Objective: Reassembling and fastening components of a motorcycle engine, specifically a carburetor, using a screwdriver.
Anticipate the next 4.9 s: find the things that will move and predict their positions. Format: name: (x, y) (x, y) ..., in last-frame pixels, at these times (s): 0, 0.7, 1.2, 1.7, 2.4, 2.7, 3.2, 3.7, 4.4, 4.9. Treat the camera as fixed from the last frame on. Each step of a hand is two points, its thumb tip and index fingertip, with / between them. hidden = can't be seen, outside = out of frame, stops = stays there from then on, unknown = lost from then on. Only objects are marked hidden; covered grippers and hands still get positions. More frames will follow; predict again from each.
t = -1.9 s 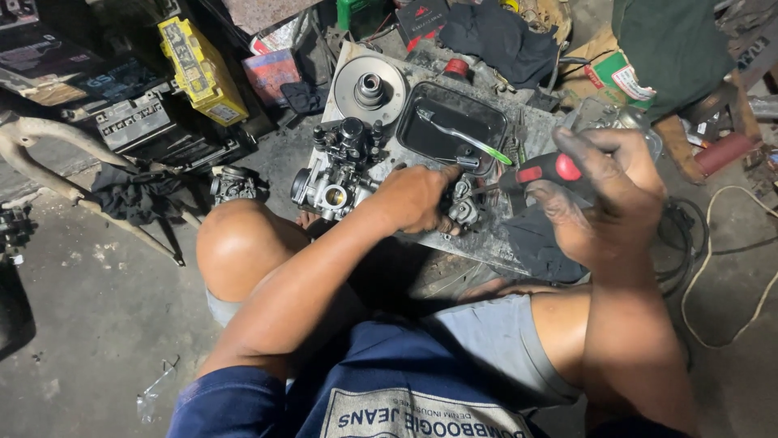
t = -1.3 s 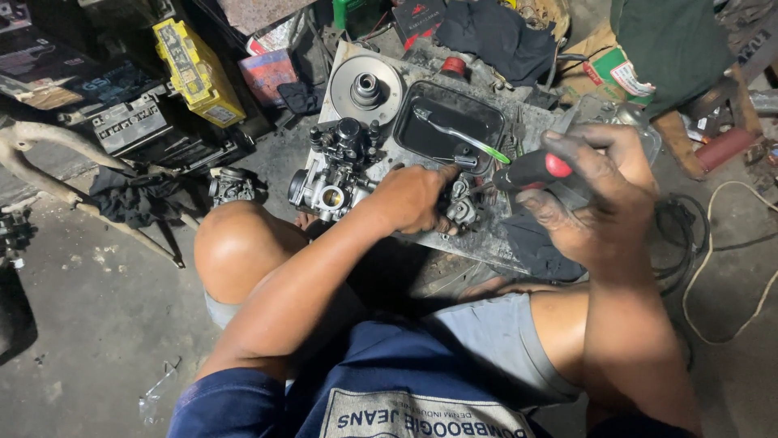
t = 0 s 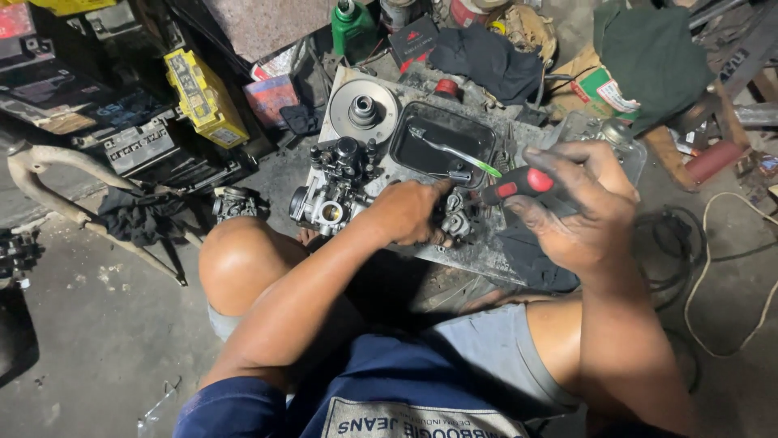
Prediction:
right hand: (506, 202)/(531, 154) (519, 186)/(536, 143) (515, 180)/(533, 138) (516, 181)/(536, 135) (525, 181)/(536, 139) (510, 193)/(530, 142) (517, 187)/(530, 144) (529, 181)/(535, 144) (506, 190)/(533, 139) (530, 184)/(534, 147)

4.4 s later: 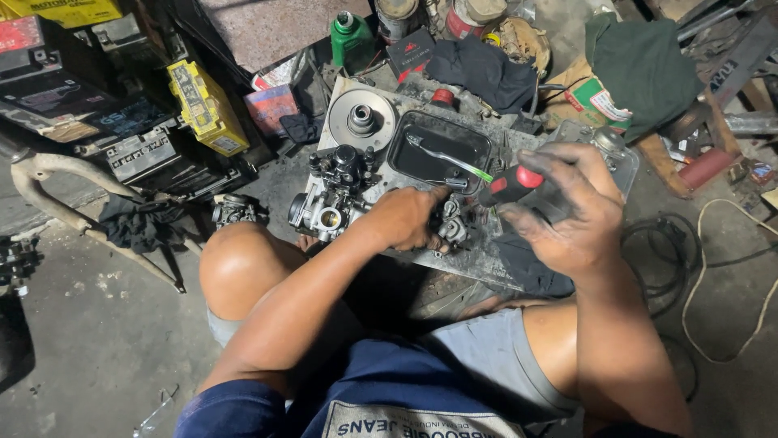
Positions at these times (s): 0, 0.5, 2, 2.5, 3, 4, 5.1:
right hand: (501, 197)/(525, 148) (524, 191)/(526, 155) (516, 193)/(518, 153) (510, 193)/(524, 149) stops

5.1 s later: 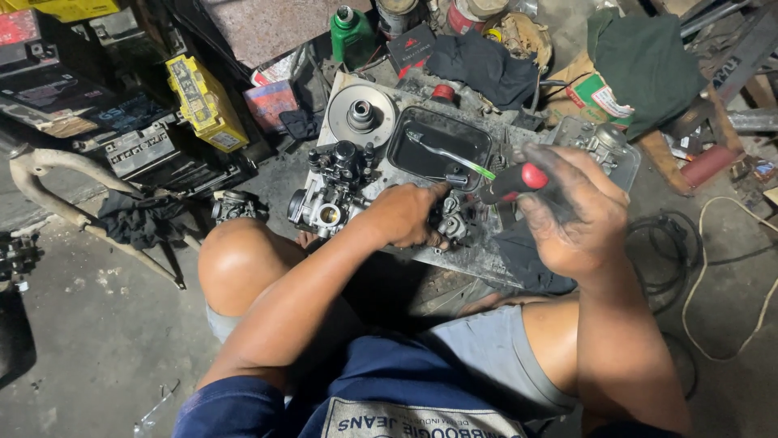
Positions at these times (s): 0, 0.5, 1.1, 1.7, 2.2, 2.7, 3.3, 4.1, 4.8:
left hand: (442, 248)/(444, 191) (440, 246)/(442, 189) (442, 250)/(443, 190) (436, 246)/(441, 189) (436, 249)/(443, 193) (425, 245)/(440, 185) (423, 243)/(439, 185) (403, 233)/(441, 184) (411, 235)/(441, 183)
right hand: (511, 190)/(523, 150) (509, 191)/(520, 155) (505, 197)/(516, 156) (516, 193)/(524, 151) (514, 189)/(525, 148) (506, 201)/(526, 153) (508, 202)/(523, 152) (509, 212)/(517, 169) (502, 207)/(522, 164)

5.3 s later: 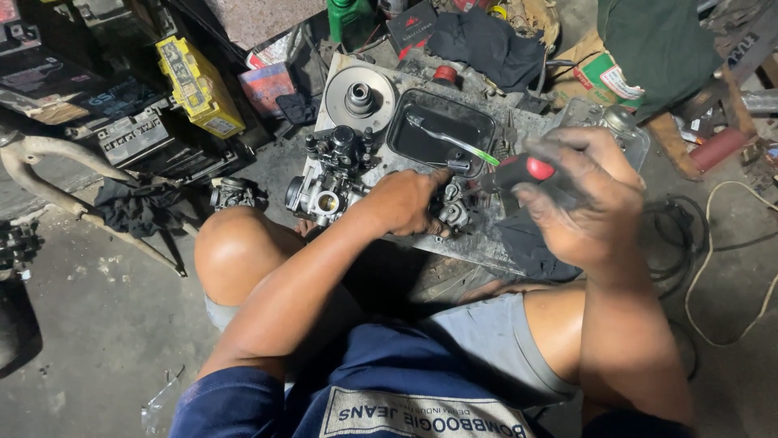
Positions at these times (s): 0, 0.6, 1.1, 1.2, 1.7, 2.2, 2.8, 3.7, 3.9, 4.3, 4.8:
black and red screwdriver: (509, 175) (511, 174) (510, 175) (513, 171) (512, 173) (505, 181) (508, 179) (512, 172) (506, 167) (525, 154) (517, 148)
left hand: (421, 226)/(444, 168) (405, 219)/(444, 168) (418, 224)/(443, 169) (427, 229)/(444, 169) (432, 233)/(443, 169) (422, 228)/(444, 170) (419, 228)/(444, 169) (438, 236)/(444, 175) (436, 231)/(442, 177) (443, 234)/(445, 175) (448, 235)/(447, 173)
right hand: (512, 187)/(530, 142) (522, 189)/(533, 144) (516, 188)/(529, 138) (534, 190)/(535, 135) (532, 191)/(532, 136) (501, 195)/(520, 144) (508, 195)/(522, 135) (494, 196)/(499, 160) (482, 195)/(478, 170) (497, 175)/(497, 151) (491, 166)/(492, 143)

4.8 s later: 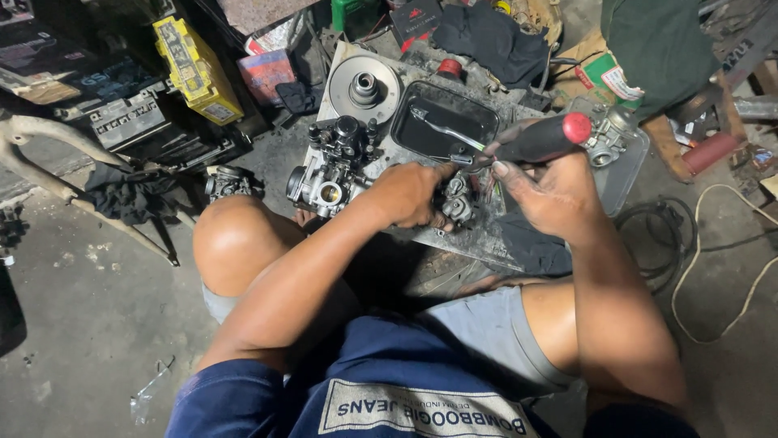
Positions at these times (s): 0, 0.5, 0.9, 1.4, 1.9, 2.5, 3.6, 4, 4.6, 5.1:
black and red screwdriver: (526, 145) (520, 146) (516, 150) (520, 151) (523, 151) (527, 157) (508, 161) (499, 179) (498, 168) (497, 177)
right hand: (500, 161)/(501, 138) (495, 165)/(495, 144) (486, 170)/(493, 139) (497, 161)/(509, 131) (493, 175)/(501, 133) (485, 173)/(501, 140) (466, 183)/(479, 151) (463, 203)/(469, 154) (481, 182)/(523, 111) (486, 190)/(510, 143)

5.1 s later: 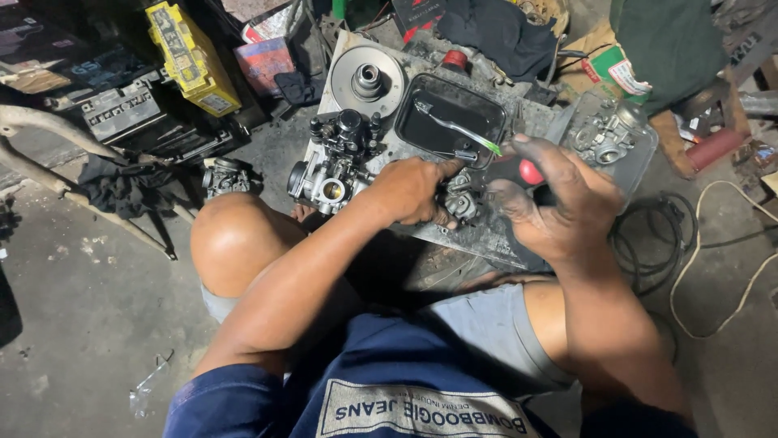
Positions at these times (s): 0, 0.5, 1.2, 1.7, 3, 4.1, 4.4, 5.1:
left hand: (451, 229)/(454, 167) (452, 229)/(455, 170) (445, 224)/(453, 166) (436, 223)/(453, 163) (444, 232)/(453, 171) (441, 227)/(447, 168) (442, 228)/(449, 167) (446, 232)/(452, 169)
right hand: (490, 189)/(516, 141) (511, 184)/(510, 130) (500, 183)/(519, 133) (497, 177)/(517, 130) (498, 189)/(517, 140) (507, 180)/(532, 137) (512, 188)/(526, 139) (497, 173)/(523, 130)

